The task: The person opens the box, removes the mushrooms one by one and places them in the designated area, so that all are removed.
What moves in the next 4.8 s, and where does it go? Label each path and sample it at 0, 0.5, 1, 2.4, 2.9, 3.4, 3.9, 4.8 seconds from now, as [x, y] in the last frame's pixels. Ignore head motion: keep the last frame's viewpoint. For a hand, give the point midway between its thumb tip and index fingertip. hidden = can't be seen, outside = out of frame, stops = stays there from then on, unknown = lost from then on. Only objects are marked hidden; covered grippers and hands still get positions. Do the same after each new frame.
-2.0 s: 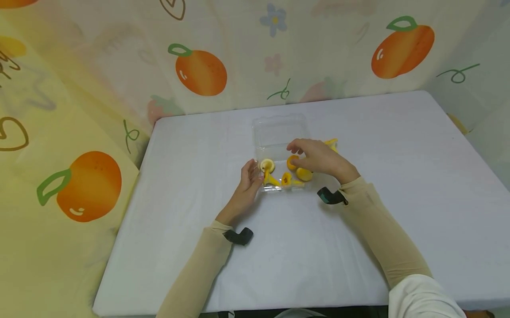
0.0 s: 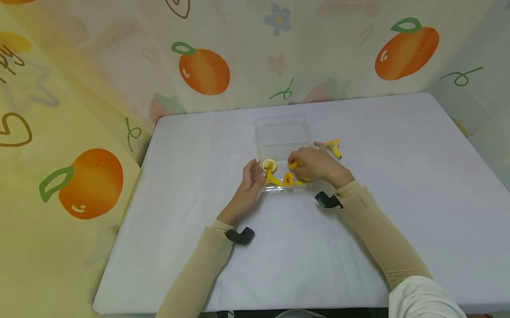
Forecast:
yellow toy mushroom with orange cap: [294, 164] [293, 163] [293, 158] [292, 153] [295, 151] [302, 144] [309, 142] [325, 136]
right hand: [286, 168] [286, 165] [287, 159] [285, 156] [288, 153] [294, 147] [302, 144] [319, 139]

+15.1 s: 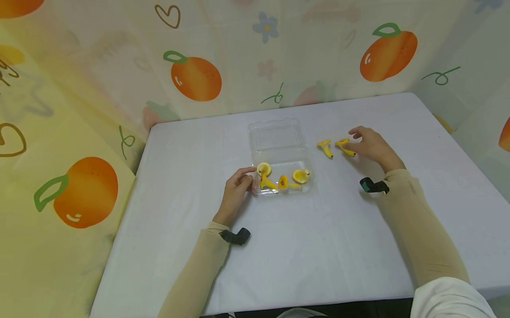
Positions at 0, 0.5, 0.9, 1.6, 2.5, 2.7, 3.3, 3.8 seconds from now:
right hand: [340, 140] [336, 132] [332, 127] [321, 124] [303, 123] [299, 123] [289, 126] [281, 128]

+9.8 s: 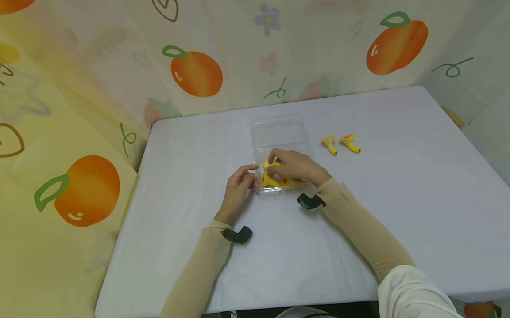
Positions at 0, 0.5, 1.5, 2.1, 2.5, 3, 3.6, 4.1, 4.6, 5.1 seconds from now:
pale yellow toy mushroom: [272, 166] [272, 166] [272, 166] [272, 167] [273, 167] [273, 163] [272, 159] [270, 158] [270, 155] [270, 154]
right hand: [264, 167] [265, 168] [268, 168] [270, 168] [266, 165] [266, 163] [266, 158] [264, 157] stops

